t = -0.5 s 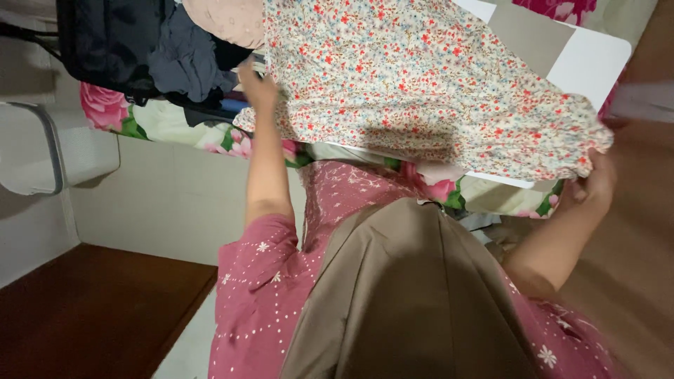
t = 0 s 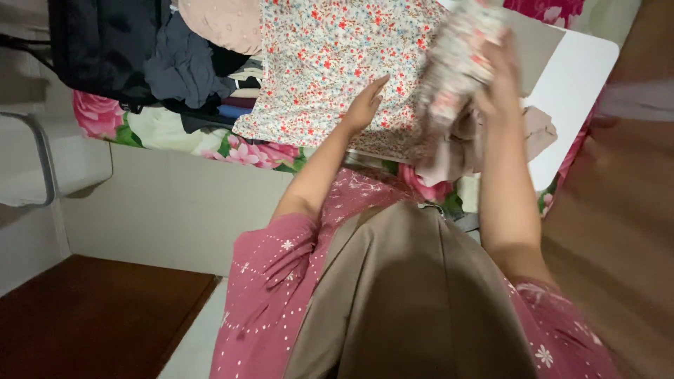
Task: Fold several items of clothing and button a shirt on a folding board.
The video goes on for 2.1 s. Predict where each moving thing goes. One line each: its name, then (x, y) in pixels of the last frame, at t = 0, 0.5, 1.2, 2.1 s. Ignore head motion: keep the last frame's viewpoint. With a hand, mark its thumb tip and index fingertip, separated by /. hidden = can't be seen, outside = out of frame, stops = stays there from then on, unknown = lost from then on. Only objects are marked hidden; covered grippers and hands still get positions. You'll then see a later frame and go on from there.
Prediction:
white floral-print garment: (374, 72) (340, 69) (344, 58) (283, 39)
left hand: (381, 96)/(388, 76) (358, 107)/(370, 100) (369, 126)/(365, 121) (123, 26)/(131, 31)

